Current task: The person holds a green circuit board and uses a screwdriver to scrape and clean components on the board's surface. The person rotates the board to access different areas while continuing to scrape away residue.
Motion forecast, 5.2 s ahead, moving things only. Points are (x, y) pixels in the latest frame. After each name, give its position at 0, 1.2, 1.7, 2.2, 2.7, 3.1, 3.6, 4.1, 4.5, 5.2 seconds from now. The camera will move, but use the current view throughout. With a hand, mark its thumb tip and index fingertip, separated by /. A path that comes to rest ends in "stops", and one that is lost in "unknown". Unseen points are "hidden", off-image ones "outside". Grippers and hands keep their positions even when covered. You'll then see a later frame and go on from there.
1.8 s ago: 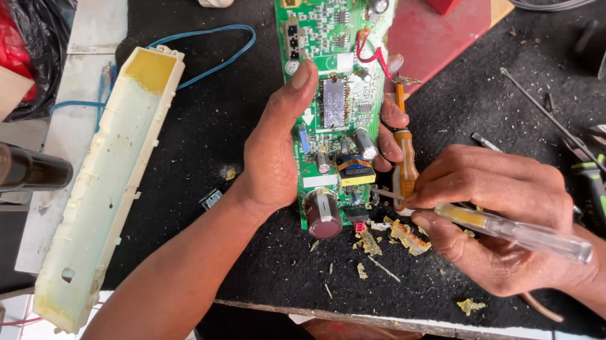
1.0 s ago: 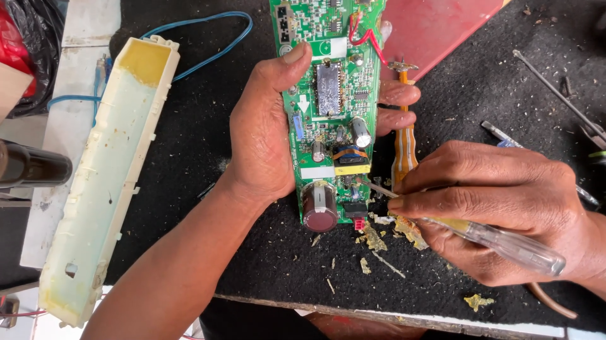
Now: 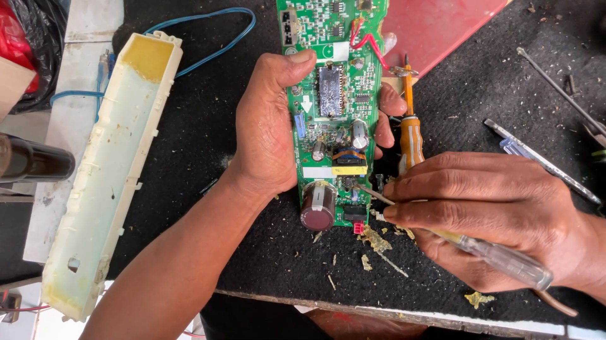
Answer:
clear-handled tester screwdriver: (461, 240) (449, 243) (451, 245) (438, 247) (443, 243) (436, 246) (437, 247) (434, 241) (443, 247) (449, 246)
left hand: (309, 60)/(383, 81) (312, 56)/(377, 76) (309, 56)/(374, 75) (313, 56)/(370, 73) stops
right hand: (413, 226)/(388, 214) (410, 227)/(385, 210) (410, 229)/(386, 213) (417, 241)/(380, 210) (405, 227)/(384, 207) (419, 238)/(379, 205) (400, 228)/(380, 209) (415, 233)/(378, 201) (404, 232)/(384, 210) (407, 226)/(383, 211)

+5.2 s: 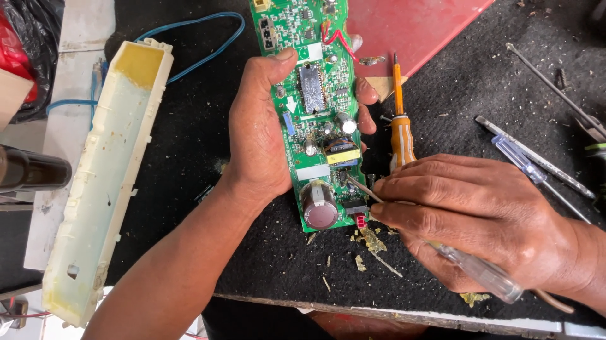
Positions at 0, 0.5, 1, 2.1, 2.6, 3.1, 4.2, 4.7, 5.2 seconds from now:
green circuit board: (312, 91) (312, 91) (313, 92) (316, 94) (314, 94) (318, 93) (315, 96) (316, 99) (320, 104)
clear-handled tester screwdriver: (439, 246) (444, 244) (436, 243) (458, 240) (448, 234) (443, 235) (424, 237) (429, 232) (458, 197)
left hand: (291, 57)/(354, 74) (291, 58)/(353, 74) (292, 62)/(354, 76) (294, 60)/(359, 73) (294, 62)/(353, 77) (300, 52)/(354, 76) (304, 56)/(352, 89) (301, 59)/(356, 97) (303, 66)/(365, 112)
right hand: (397, 227)/(373, 213) (396, 223)/(380, 208) (395, 224)/(368, 208) (405, 212)/(391, 199) (393, 207)/(384, 194) (391, 215)/(384, 196) (374, 217)/(379, 199) (377, 209)/(379, 199) (392, 198)/(391, 187)

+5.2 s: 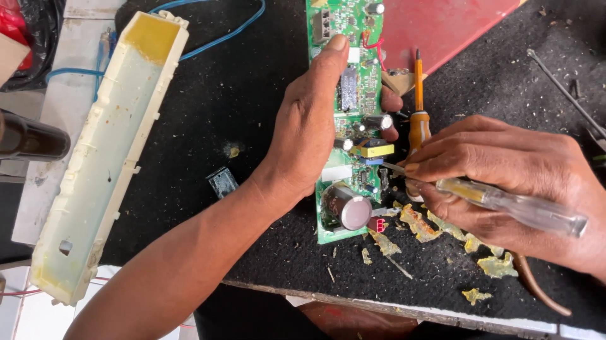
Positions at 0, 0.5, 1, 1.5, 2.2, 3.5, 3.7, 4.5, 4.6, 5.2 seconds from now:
green circuit board: (349, 92) (350, 87) (349, 85) (350, 86) (355, 93) (362, 96) (362, 95) (342, 75) (343, 76) (348, 71)
clear-handled tester screwdriver: (483, 195) (482, 205) (497, 202) (499, 215) (508, 213) (513, 212) (526, 209) (528, 203) (534, 210) (561, 211)
left hand: (340, 49)/(393, 104) (340, 48)/(388, 67) (339, 52)/(391, 69) (339, 54)/(391, 68) (345, 62)/(400, 82) (353, 65)/(407, 83) (350, 63)/(407, 84) (326, 50)/(393, 65) (328, 51)/(392, 63) (331, 57)/(394, 70)
right hand: (413, 193)/(413, 182) (431, 211)/(414, 187) (435, 192)/(428, 181) (445, 212)/(422, 193) (446, 204)/(427, 194) (436, 199)/(431, 196) (447, 195)/(440, 196) (457, 184)/(432, 187) (464, 199)/(438, 197) (488, 182)/(467, 191)

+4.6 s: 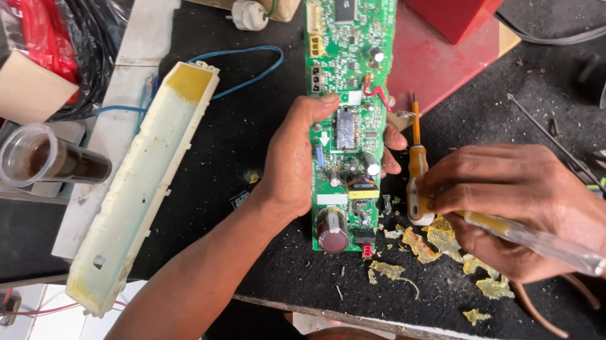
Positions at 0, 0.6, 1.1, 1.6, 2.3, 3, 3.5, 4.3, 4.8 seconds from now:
green circuit board: (347, 119) (351, 115) (359, 116) (364, 115) (327, 96) (309, 84) (310, 89) (323, 97) (321, 94)
clear-handled tester screwdriver: (504, 228) (525, 229) (520, 228) (522, 223) (509, 223) (512, 242) (480, 238) (490, 235) (515, 216)
left hand: (335, 101)/(385, 109) (337, 105)/(387, 114) (344, 110)/(408, 127) (336, 119)/(412, 116) (286, 97)/(371, 94) (272, 91)/(357, 88) (268, 96)/(360, 81) (282, 122)/(388, 127) (283, 115)/(384, 93)
right hand: (447, 218)/(428, 218) (466, 204)/(451, 212) (432, 225)/(416, 206) (440, 211)/(416, 216) (428, 218)/(410, 215) (419, 233)/(406, 214) (424, 227)/(405, 207) (419, 230)/(412, 213) (436, 232)/(414, 195)

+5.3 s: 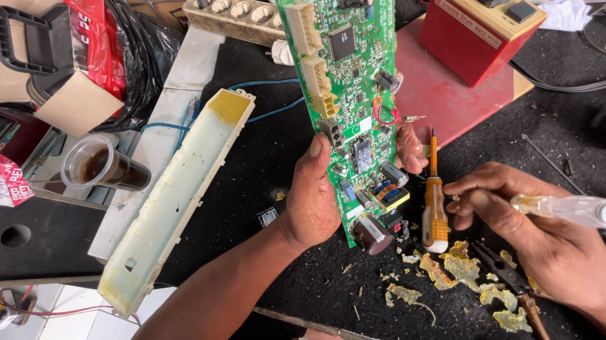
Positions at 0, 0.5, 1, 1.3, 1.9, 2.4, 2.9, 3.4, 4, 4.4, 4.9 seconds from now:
green circuit board: (356, 127) (308, 133) (213, 336) outside outside outside outside outside outside outside outside
clear-handled tester screwdriver: (535, 205) (527, 230) outside outside outside outside outside outside (526, 332) outside outside
left hand: (323, 142)/(410, 139) (282, 145)/(348, 122) outside/(208, 248) outside (258, 329)/outside outside outside outside outside outside outside
right hand: (476, 195)/(445, 191) (479, 219)/(464, 211) outside/(445, 301) outside outside outside outside/(443, 306) outside/(456, 334) (490, 318)/(522, 302) outside outside

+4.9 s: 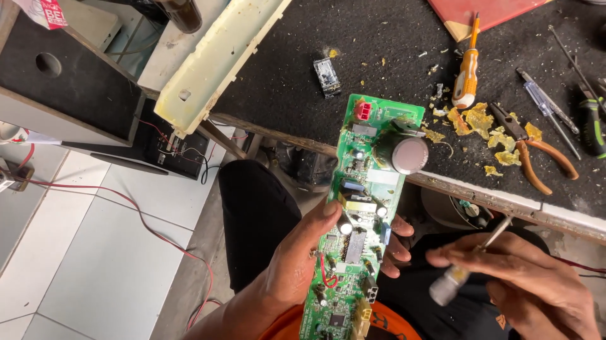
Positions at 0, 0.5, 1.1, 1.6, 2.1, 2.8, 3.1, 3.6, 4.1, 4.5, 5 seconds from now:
green circuit board: (353, 246) (362, 254) (364, 261) (366, 264) (368, 268) (373, 270) (373, 273) (380, 273) (381, 272) stops
clear-handled tester screwdriver: (464, 267) (435, 253) (406, 240) (406, 243) (407, 249) hidden hidden hidden (424, 256) (419, 252) (420, 252)
left hand: (338, 207)/(397, 212) (351, 214)/(405, 224) (357, 228)/(409, 236) (358, 230)/(410, 238) (361, 231)/(408, 242) (368, 233)/(424, 243) (369, 241)/(391, 211) (377, 237)/(424, 238) (378, 244)/(425, 233) (379, 237)/(432, 241) (389, 236)/(429, 232)
right hand: (482, 273)/(444, 261) (442, 266)/(423, 241) (442, 268)/(414, 241) (440, 273)/(413, 242) (449, 275)/(415, 245) (438, 280)/(417, 250) (434, 278)/(416, 251) (437, 274)/(421, 252) (454, 269)/(435, 251) (443, 268)/(430, 257) (445, 265)/(428, 258)

